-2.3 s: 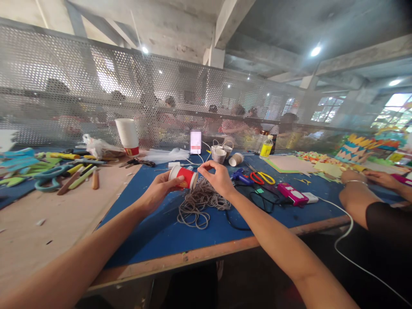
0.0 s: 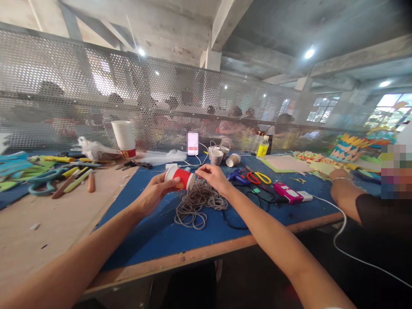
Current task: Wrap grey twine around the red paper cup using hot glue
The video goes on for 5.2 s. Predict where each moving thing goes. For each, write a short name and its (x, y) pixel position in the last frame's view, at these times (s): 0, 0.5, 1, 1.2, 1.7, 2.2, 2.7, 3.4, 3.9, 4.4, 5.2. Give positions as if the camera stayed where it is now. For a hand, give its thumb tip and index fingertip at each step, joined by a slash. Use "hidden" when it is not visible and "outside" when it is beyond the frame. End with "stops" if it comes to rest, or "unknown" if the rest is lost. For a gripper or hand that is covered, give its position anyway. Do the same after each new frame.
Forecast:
red paper cup: (180, 179) (180, 177) (178, 174) (179, 175) (176, 177) (168, 171) stops
blue hot glue gun: (236, 176) (236, 176) (236, 176) (236, 176) (236, 176) (236, 176) (236, 176) (238, 176) (243, 153) (213, 163) (202, 177)
left hand: (182, 179)/(184, 176) (181, 177)/(183, 175) (178, 175)/(181, 173) (178, 176)/(183, 171) (179, 176)/(180, 173) (172, 171)/(172, 169) stops
right hand: (195, 171)/(197, 174) (195, 172)/(196, 175) (190, 175)/(192, 174) (193, 173)/(194, 173) (194, 173)/(193, 172) (193, 176)/(192, 179) (243, 164)/(242, 163) (240, 176)/(242, 175) (236, 158)/(236, 157) (206, 168)/(205, 167) (197, 182)/(200, 184)

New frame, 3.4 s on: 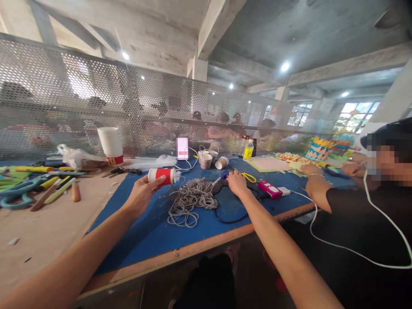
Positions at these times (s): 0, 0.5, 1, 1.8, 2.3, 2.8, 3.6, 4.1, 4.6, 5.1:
blue hot glue gun: (226, 177) (229, 156) (203, 166) (194, 178) (192, 179) (190, 180) stops
right hand: (229, 178)/(231, 176) (224, 161)/(224, 160) (197, 170)/(195, 170) (188, 184)/(191, 186) (187, 185)/(192, 188) stops

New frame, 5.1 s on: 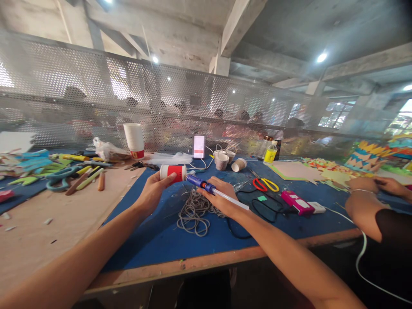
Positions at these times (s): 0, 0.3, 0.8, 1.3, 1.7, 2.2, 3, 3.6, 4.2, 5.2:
red paper cup: (173, 173) (174, 174) (174, 173) (175, 174) (175, 174) (176, 174) (174, 174) (174, 175) (175, 175) (181, 180)
blue hot glue gun: (202, 184) (203, 183) (204, 183) (204, 182) (205, 182) (207, 181) (230, 163) (236, 180) (239, 183) (239, 183)
left hand: (178, 173)/(179, 172) (178, 174)/(180, 173) (178, 174)/(180, 172) (178, 175)/(180, 173) (180, 175)/(181, 172) (181, 176)/(182, 173) (179, 174)/(179, 173) (179, 175)/(179, 173) (179, 174)/(180, 172) (184, 180)/(187, 178)
right hand: (198, 189)/(207, 192) (199, 189)/(207, 191) (200, 188)/(208, 190) (200, 188)/(208, 189) (201, 186)/(209, 188) (202, 185)/(210, 187) (231, 172)/(234, 166) (238, 186)/(242, 180) (191, 188)/(194, 172) (194, 175)/(195, 177)

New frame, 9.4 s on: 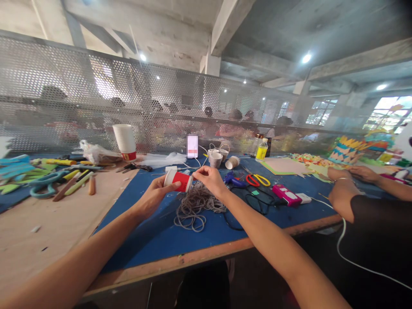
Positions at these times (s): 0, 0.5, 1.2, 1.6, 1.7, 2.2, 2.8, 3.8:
left hand: (183, 182)/(185, 180) (182, 182)/(185, 179) (182, 182)/(183, 176) (182, 182)/(184, 176) (180, 180)/(184, 175) (177, 177)/(183, 174) (175, 175)/(179, 174) (172, 174)/(177, 173)
right hand: (193, 174)/(194, 176) (193, 172)/(193, 175) (192, 171)/(191, 177) (190, 173)/(190, 177) (190, 174)/(190, 178) (188, 176)/(189, 181) (209, 166)/(204, 166) (193, 175)/(192, 174)

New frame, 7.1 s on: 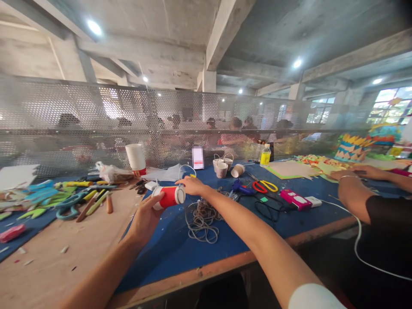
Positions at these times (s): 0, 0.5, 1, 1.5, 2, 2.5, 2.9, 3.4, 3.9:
red paper cup: hidden (165, 197) (176, 192) (185, 188) stops
blue hot glue gun: (240, 186) (240, 186) (240, 186) (238, 186) (241, 175) (227, 160) (220, 172) (217, 176) (215, 179)

